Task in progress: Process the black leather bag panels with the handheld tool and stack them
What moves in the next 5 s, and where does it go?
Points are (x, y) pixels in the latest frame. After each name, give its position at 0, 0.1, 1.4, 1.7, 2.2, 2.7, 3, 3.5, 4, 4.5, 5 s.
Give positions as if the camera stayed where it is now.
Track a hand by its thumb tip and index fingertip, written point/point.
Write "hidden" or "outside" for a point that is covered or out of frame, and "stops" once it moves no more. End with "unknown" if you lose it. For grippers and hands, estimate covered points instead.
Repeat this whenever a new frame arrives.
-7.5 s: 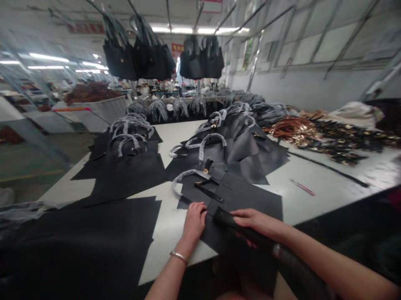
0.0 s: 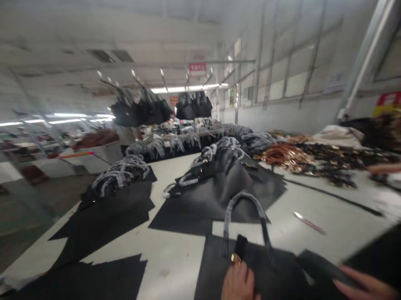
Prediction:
black handheld nozzle tool with hose: hidden (333, 277) (302, 277) (279, 273) (261, 258) (241, 258) (235, 241) (257, 268) (265, 292) (266, 293) (266, 286)
black leather bag panel with wrapped handle: (257, 279) (257, 299) outside outside outside outside outside outside outside outside outside
left hand: (256, 288)/(251, 267) (259, 293)/(255, 270) (250, 271)/(244, 228) (246, 298)/(236, 263) (247, 298)/(238, 269) (246, 291)/(237, 276) (236, 285)/(234, 274) (228, 283)/(220, 267) (224, 266)/(222, 267) (227, 261)/(226, 260) (214, 245)/(216, 244)

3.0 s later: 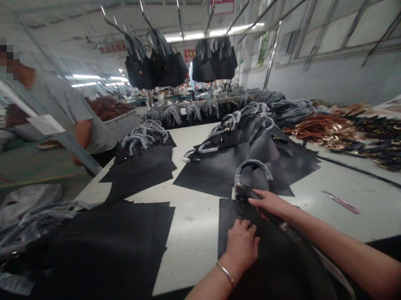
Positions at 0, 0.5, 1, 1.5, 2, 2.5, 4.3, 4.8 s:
black handheld nozzle tool with hose: (261, 206) (284, 230) (289, 248) (290, 249) (291, 245) (278, 235) hidden hidden
black leather bag panel with wrapped handle: (269, 254) (273, 260) (283, 265) (280, 262) (280, 259) (276, 260) hidden hidden
left hand: (257, 238)/(255, 230) (248, 235)/(241, 222) (245, 222)/(243, 222) (248, 219)/(247, 219) (237, 205)/(238, 205) (251, 251)/(247, 226) unknown
right hand: (250, 201)/(248, 199) (277, 232)/(271, 216) (286, 254)/(275, 232) (288, 253)/(276, 230) (284, 245)/(276, 224) (266, 226)/(263, 226) unknown

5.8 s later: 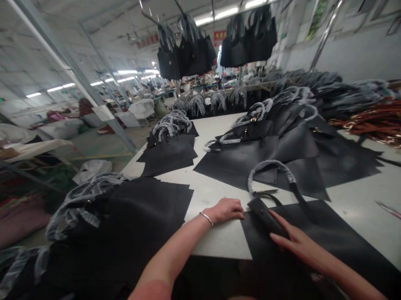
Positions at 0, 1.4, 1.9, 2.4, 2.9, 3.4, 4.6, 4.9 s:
black handheld nozzle tool with hose: (273, 223) (264, 228) (265, 231) (266, 232) (267, 232) (259, 228) (296, 242) (296, 239)
black leather bag panel with wrapped handle: (304, 250) (294, 255) (296, 257) (294, 256) (295, 256) (301, 256) (309, 261) (309, 260)
left hand: (244, 219)/(242, 217) (253, 248)/(249, 244) (252, 248)/(249, 245) (251, 249)/(247, 246) (250, 247)/(245, 248) (257, 266)/(251, 250) (240, 218)/(240, 220) (240, 210)/(240, 213)
right hand: (271, 232)/(270, 211) (250, 225)/(255, 229) (253, 226)/(254, 228) unknown

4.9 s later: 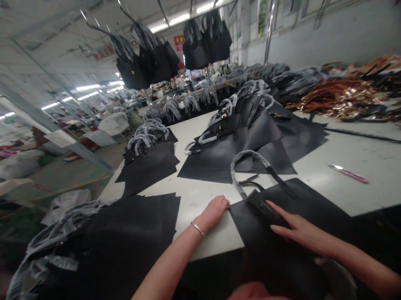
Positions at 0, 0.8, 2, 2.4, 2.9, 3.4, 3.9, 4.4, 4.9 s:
black handheld nozzle tool with hose: (276, 217) hidden (276, 213) (274, 212) (273, 208) (293, 216) (292, 214) (304, 229) (310, 210)
black leather bag panel with wrapped handle: (288, 232) (280, 218) (288, 228) (287, 224) (298, 210) (293, 235) (290, 236) (293, 239) (290, 238)
left hand: (227, 204)/(227, 207) (236, 215)/(234, 213) (244, 182)/(251, 182) (246, 184)/(255, 183) (253, 191)/(252, 192) (257, 200)/(257, 204) (256, 206)/(258, 205) (276, 220)/(273, 214) (266, 215)/(263, 203)

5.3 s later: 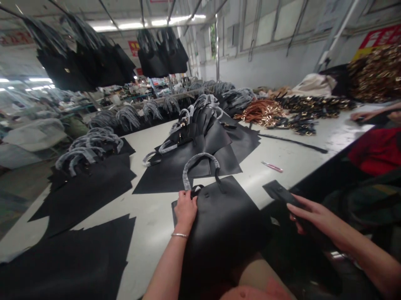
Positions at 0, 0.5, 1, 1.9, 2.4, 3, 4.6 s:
black handheld nozzle tool with hose: (291, 205) (294, 225) (280, 227) (250, 199) (251, 211) (256, 216) (227, 205)
black leather bag panel with wrapped handle: (219, 221) (195, 223) (185, 227) (188, 224) (186, 224) (189, 219) (196, 239)
left hand: (195, 196)/(191, 191) (170, 199)/(166, 195) (223, 200)/(218, 187) (215, 185)/(206, 176) (216, 185)/(206, 176) (228, 202)/(217, 181) (203, 187)/(203, 193)
right hand: (285, 204)/(281, 195) (290, 229)/(287, 215) (278, 231)/(274, 215) (242, 195)/(242, 197) (242, 206)/(243, 212) (253, 217)/(248, 213) (221, 209)/(219, 197)

